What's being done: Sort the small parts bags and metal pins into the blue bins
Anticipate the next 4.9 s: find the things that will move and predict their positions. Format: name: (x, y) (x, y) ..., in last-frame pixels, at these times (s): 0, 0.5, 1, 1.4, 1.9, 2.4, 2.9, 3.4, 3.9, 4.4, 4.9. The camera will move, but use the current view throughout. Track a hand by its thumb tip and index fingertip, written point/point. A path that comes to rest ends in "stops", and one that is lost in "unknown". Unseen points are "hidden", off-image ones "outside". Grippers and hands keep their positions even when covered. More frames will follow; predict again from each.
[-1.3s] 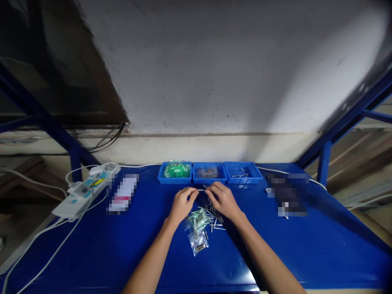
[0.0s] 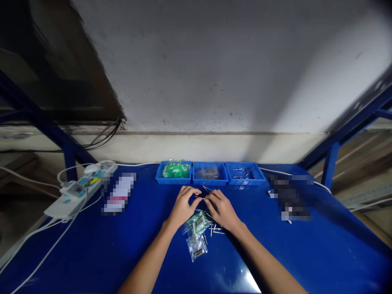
left hand: (199, 197)/(201, 196) (199, 196)/(200, 201) (199, 197)/(202, 201) (199, 196)/(201, 200) (198, 196)/(200, 199) (191, 208)/(193, 206) (196, 197)/(196, 202) (196, 197)/(197, 199) (198, 198)/(200, 200) (203, 198)/(199, 206) (185, 207)/(188, 201)
right hand: (207, 201)/(204, 202) (207, 201)/(205, 202) (208, 201)/(205, 199) (207, 202)/(205, 197) (207, 201)/(205, 198) (241, 179)/(245, 175) (203, 203)/(201, 202) (206, 202)/(203, 197) (207, 203)/(205, 200) (243, 182)/(241, 184) (204, 200)/(202, 192)

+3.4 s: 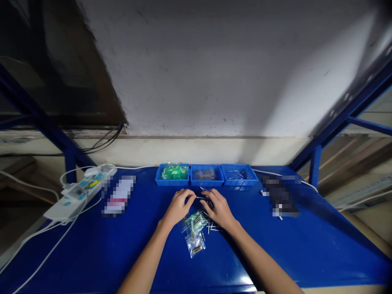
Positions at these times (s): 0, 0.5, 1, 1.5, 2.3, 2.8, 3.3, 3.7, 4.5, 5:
small clear bag of parts: hidden hidden hidden hidden (183, 226) (183, 226) (183, 226) (183, 225) (195, 196) (192, 194)
left hand: (194, 196)/(195, 199) (196, 197)/(198, 200) (200, 197)/(197, 206) (184, 206)/(187, 201) (165, 279)/(164, 248) outside/(131, 282) unknown
right hand: (203, 201)/(201, 196) (205, 201)/(202, 199) (237, 181)/(236, 183) (202, 199)/(200, 193) (234, 259)/(233, 234) (238, 279)/(239, 243) (227, 225)/(233, 208) (217, 201)/(218, 196) (198, 196)/(197, 192) (197, 202)/(192, 200)

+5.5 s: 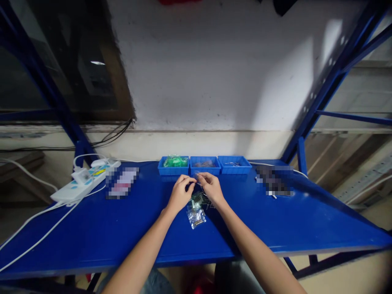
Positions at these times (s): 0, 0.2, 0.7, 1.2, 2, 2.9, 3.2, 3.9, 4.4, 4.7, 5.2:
small bag of green parts: (197, 199) (197, 199) (197, 199) (197, 199) (187, 190) (192, 179) (196, 175) (173, 166) hidden hidden hidden
left hand: (194, 183)/(197, 182) (188, 176)/(192, 179) (194, 185)/(198, 183) (188, 178)/(190, 176) (191, 187)/(188, 180) (187, 175)/(191, 178) (191, 182)/(195, 179) (178, 167)/(179, 164) (178, 164)/(178, 162) (186, 183)/(192, 178) (185, 182)/(188, 185)
right hand: (199, 176)/(196, 177) (199, 181)/(191, 178) (198, 176)/(194, 181) (198, 182)/(193, 174) (202, 176)/(201, 177) (198, 184)/(191, 182) (199, 174)/(194, 181) (201, 180)/(198, 164) (198, 181)/(198, 175) (197, 185)/(196, 181) (194, 190)/(194, 185)

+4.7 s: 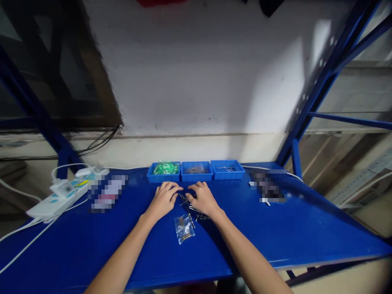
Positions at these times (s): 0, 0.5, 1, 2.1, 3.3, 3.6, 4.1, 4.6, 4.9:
left hand: (176, 191)/(182, 186) (175, 191)/(178, 193) (172, 201)/(174, 199) (176, 189)/(180, 194) (181, 190)/(182, 191) (179, 188)/(180, 197) (179, 198)/(184, 199) (179, 192)/(183, 195) (181, 191)/(182, 190)
right hand: (187, 193)/(187, 188) (184, 199)/(184, 193) (183, 199)/(182, 193) (191, 186)/(188, 189) (188, 191)/(188, 193) (187, 193)/(185, 191) (225, 166)/(228, 165) (186, 196)/(184, 193) (188, 191)/(187, 193)

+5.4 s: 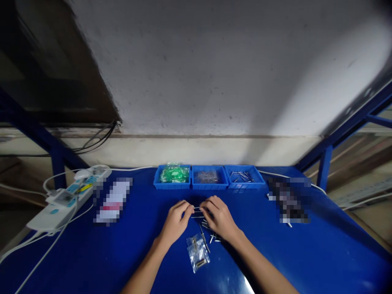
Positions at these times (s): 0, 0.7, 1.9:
left hand: (191, 206)/(194, 214) (195, 215)/(196, 214) (198, 215)/(199, 215)
right hand: (203, 209)/(200, 208) (247, 179)/(250, 175) (210, 217)/(208, 220)

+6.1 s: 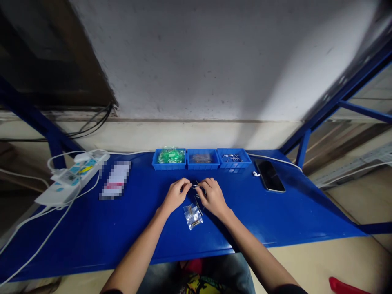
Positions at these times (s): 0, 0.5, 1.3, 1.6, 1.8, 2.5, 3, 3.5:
metal pin: hidden (194, 191) (194, 186) (199, 186) (229, 156) hidden hidden hidden
metal pin: hidden hidden hidden hidden hidden (201, 184) (213, 170) hidden
left hand: (190, 184)/(191, 188) (189, 188)/(190, 190) (189, 185)/(189, 187) (193, 184)/(197, 185) (196, 182)/(200, 179) (197, 183)/(197, 185) (200, 184)/(200, 184) (196, 184)/(196, 186)
right hand: (198, 188)/(198, 190) (226, 166)/(229, 165) (198, 186)/(197, 188) (205, 186)/(207, 191) (229, 161)/(229, 169) (205, 184)/(205, 186) (219, 170)/(218, 174) (204, 186)/(203, 184)

